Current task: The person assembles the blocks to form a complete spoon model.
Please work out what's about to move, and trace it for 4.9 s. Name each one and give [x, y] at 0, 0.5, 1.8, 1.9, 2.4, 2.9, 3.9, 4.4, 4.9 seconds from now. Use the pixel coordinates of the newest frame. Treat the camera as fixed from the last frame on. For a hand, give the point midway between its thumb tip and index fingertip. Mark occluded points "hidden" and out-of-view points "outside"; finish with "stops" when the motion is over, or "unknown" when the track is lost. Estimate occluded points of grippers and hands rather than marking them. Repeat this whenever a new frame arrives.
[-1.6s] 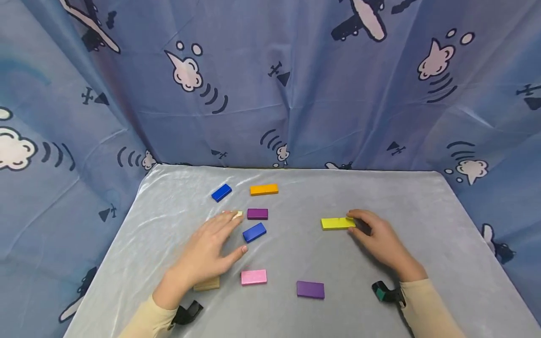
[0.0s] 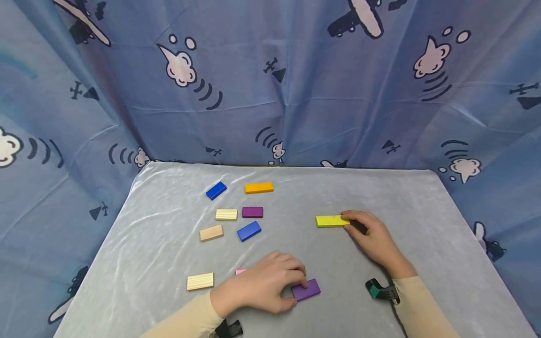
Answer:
purple block: [306, 289] [306, 289] [308, 288] [308, 287] [310, 273] [311, 248] [310, 238] stops
left hand: [309, 293] [311, 294] [313, 293] [314, 291] [316, 278] [319, 254] [318, 243] stops

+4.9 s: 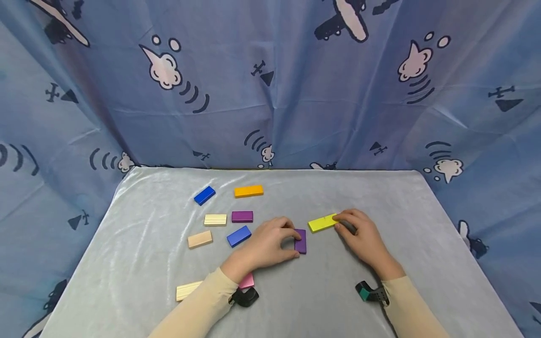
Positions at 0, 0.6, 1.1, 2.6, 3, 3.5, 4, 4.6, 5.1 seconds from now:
long yellow block: [324, 223] [323, 222] [323, 221] [304, 214] stops
right hand: [342, 221] [333, 223] [330, 223] [312, 219] stops

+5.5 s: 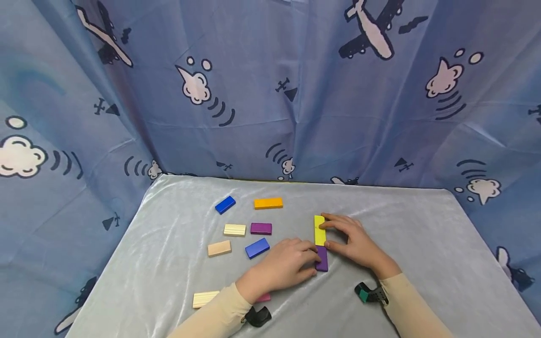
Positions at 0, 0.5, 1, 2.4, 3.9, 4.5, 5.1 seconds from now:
pink block: [264, 298] [264, 298] [256, 295] [259, 299] [322, 283] stops
left hand: [327, 265] [299, 254] [270, 281] [266, 300] [329, 288] [329, 288] [330, 293]

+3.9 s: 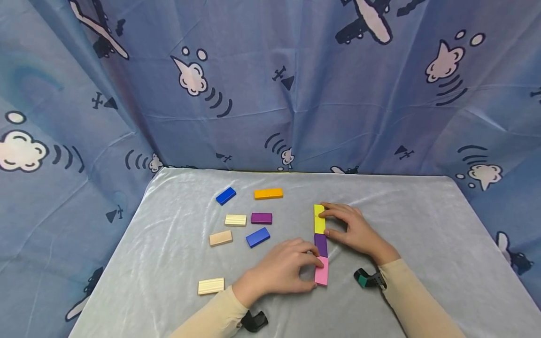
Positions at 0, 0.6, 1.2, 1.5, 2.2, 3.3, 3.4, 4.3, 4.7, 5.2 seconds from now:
pink block: [321, 270] [323, 271] [323, 273] [323, 276] [324, 279] stops
left hand: [328, 275] [329, 276] [330, 280] [330, 283] [330, 287] [330, 290] [331, 290] [307, 279] [280, 252] [269, 243]
right hand: [330, 223] [330, 224] [329, 225] [329, 227] [330, 230] [329, 230] [329, 230] [335, 279] [336, 285] [336, 287]

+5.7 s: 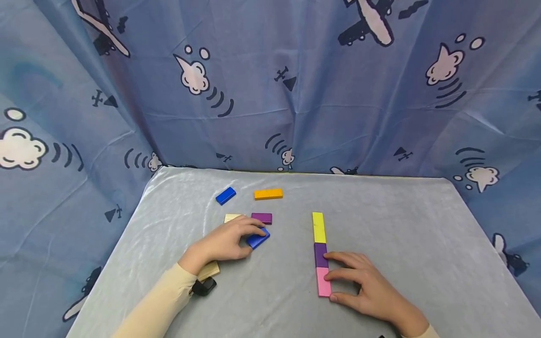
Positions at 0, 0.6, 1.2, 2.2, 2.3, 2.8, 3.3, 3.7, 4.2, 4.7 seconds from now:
blue block: [258, 238] [259, 239] [259, 237] [292, 212] [297, 207] [315, 205] stops
left hand: [267, 240] [270, 245] [269, 242] [297, 215] [301, 211] [320, 206] [322, 210] [322, 210] [323, 212] [314, 209]

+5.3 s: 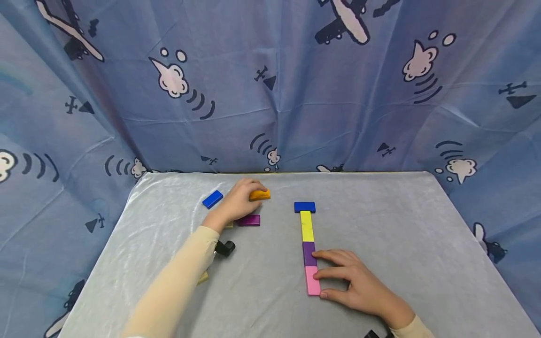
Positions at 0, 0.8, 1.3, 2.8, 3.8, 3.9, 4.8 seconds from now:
long orange block: [258, 195] [255, 195] [256, 195] [296, 188] [305, 197] stops
left hand: [274, 196] [257, 198] [256, 197] [296, 190] [305, 199] [304, 200] [297, 200]

